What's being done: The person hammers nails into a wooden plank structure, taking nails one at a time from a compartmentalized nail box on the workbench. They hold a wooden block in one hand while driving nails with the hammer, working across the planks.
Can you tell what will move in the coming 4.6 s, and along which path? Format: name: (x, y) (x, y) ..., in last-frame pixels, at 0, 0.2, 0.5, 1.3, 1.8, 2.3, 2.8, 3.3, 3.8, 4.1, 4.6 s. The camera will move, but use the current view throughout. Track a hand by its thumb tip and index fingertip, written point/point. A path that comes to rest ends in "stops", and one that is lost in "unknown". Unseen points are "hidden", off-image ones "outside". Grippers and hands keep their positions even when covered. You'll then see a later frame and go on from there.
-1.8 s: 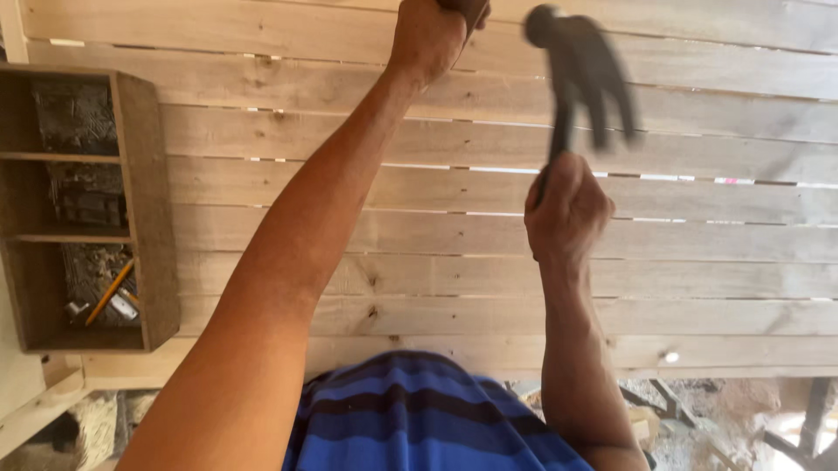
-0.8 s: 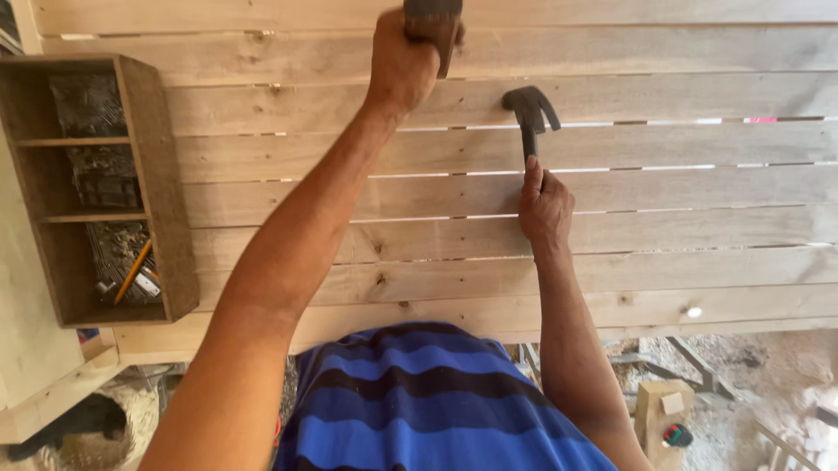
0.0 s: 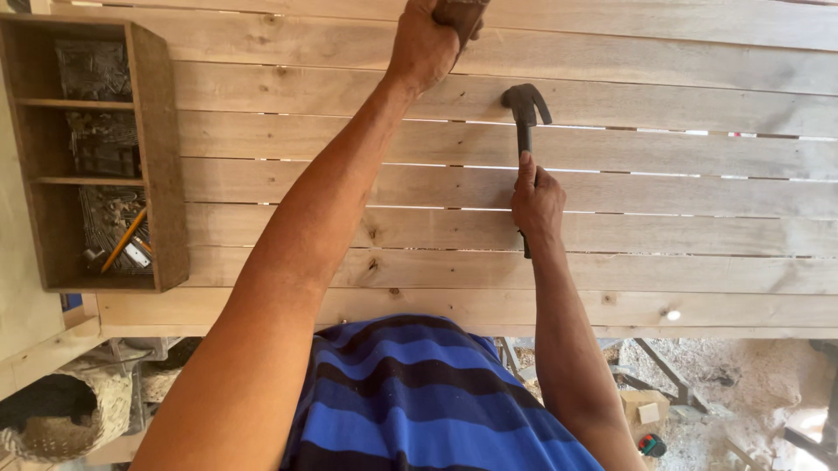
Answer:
black claw hammer: (525, 141) (529, 134) (725, 102) (492, 127) (559, 112) (501, 129) (502, 136) (545, 144) (492, 160) (541, 174) (492, 179)
dark brown wooden block: (458, 20) (465, 15) (466, 10) (463, 12) (464, 11) (458, 24) (449, 93) (458, 77) (457, 75) (458, 73) (464, 123)
left hand: (461, 28)/(479, 11) (468, 26)/(483, 15) (467, 22)/outside (454, 32)/(480, 14) (463, 25)/(479, 17) (460, 34)/(480, 24) (463, 95)/(476, 92) (466, 79)/(480, 77) (467, 74)/(482, 68) (460, 84)/(477, 74) (472, 123)/(481, 120)
right hand: (525, 152)/(518, 189) (536, 147)/(520, 189) (652, 181)/(592, 182) (509, 149)/(510, 180) (535, 152)/(520, 182) (505, 150)/(509, 190) (505, 154)/(505, 189) (556, 175)/(534, 214) (505, 189)/(500, 224) (519, 199)/(511, 223) (495, 198)/(497, 227)

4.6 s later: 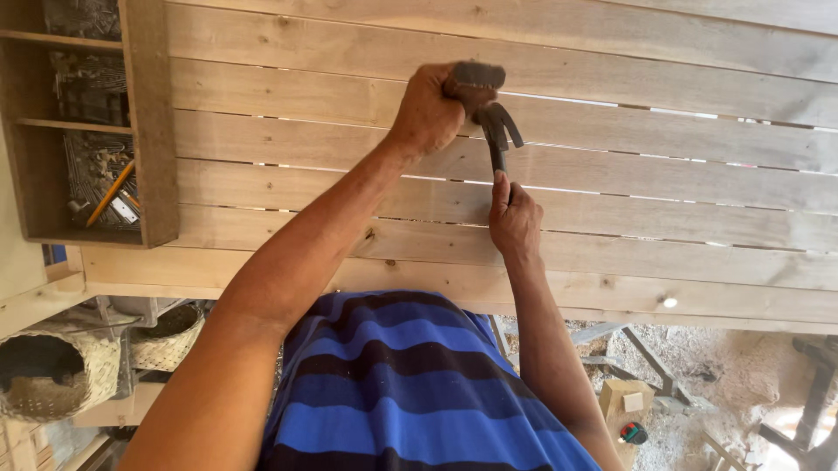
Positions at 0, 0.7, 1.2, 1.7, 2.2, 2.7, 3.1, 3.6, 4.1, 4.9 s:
black claw hammer: (498, 152) (574, 126) (659, 270) (547, 202) (515, 211) (480, 243) (471, 251) (473, 253) (546, 266) (602, 264)
dark brown wooden block: (474, 88) (468, 94) (471, 92) (468, 87) (457, 88) (378, 112) (206, 160) (379, 220) (476, 258) (536, 242)
wooden compartment nail box: (84, 98) (84, 98) (84, 98) (84, 98) (84, 98) (84, 98) (95, 99) (286, 142) (468, 162) (554, 155)
left hand: (482, 88)/(492, 85) (467, 106)/(492, 88) (469, 105)/(489, 94) (471, 94)/(487, 95) (453, 101)/(476, 95) (364, 124)/(377, 101) (209, 143)/(193, 147) (402, 204)/(376, 184) (502, 254)/(490, 235) (568, 238)/(546, 224)
right hand: (500, 171)/(500, 203) (575, 176)/(541, 213) (594, 272)/(559, 258) (530, 232)/(507, 247) (516, 248)/(501, 267) (480, 263)/(483, 289) (469, 270)/(467, 296) (473, 273)/(465, 304) (524, 276)/(531, 294) (592, 274)/(605, 278)

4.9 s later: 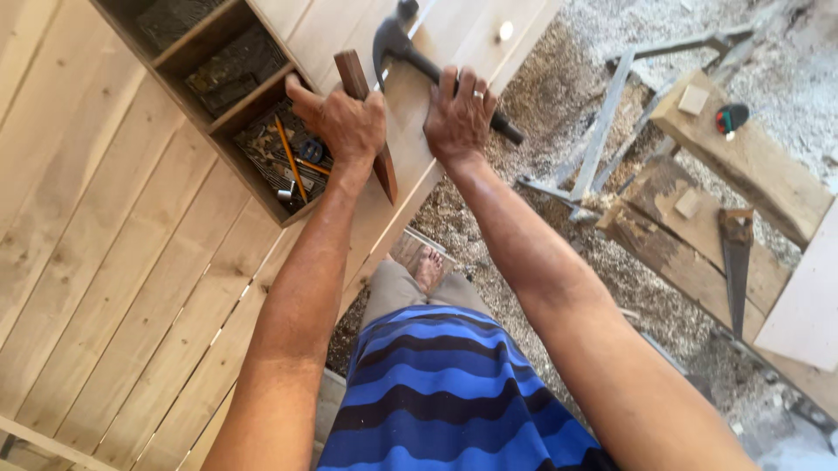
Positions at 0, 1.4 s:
dark brown wooden block: (367, 127) (362, 101)
wooden compartment nail box: (225, 76) (233, 36)
left hand: (372, 92)/(356, 106) (375, 58)/(307, 58)
right hand: (433, 84)/(444, 73) (432, 76)/(449, 46)

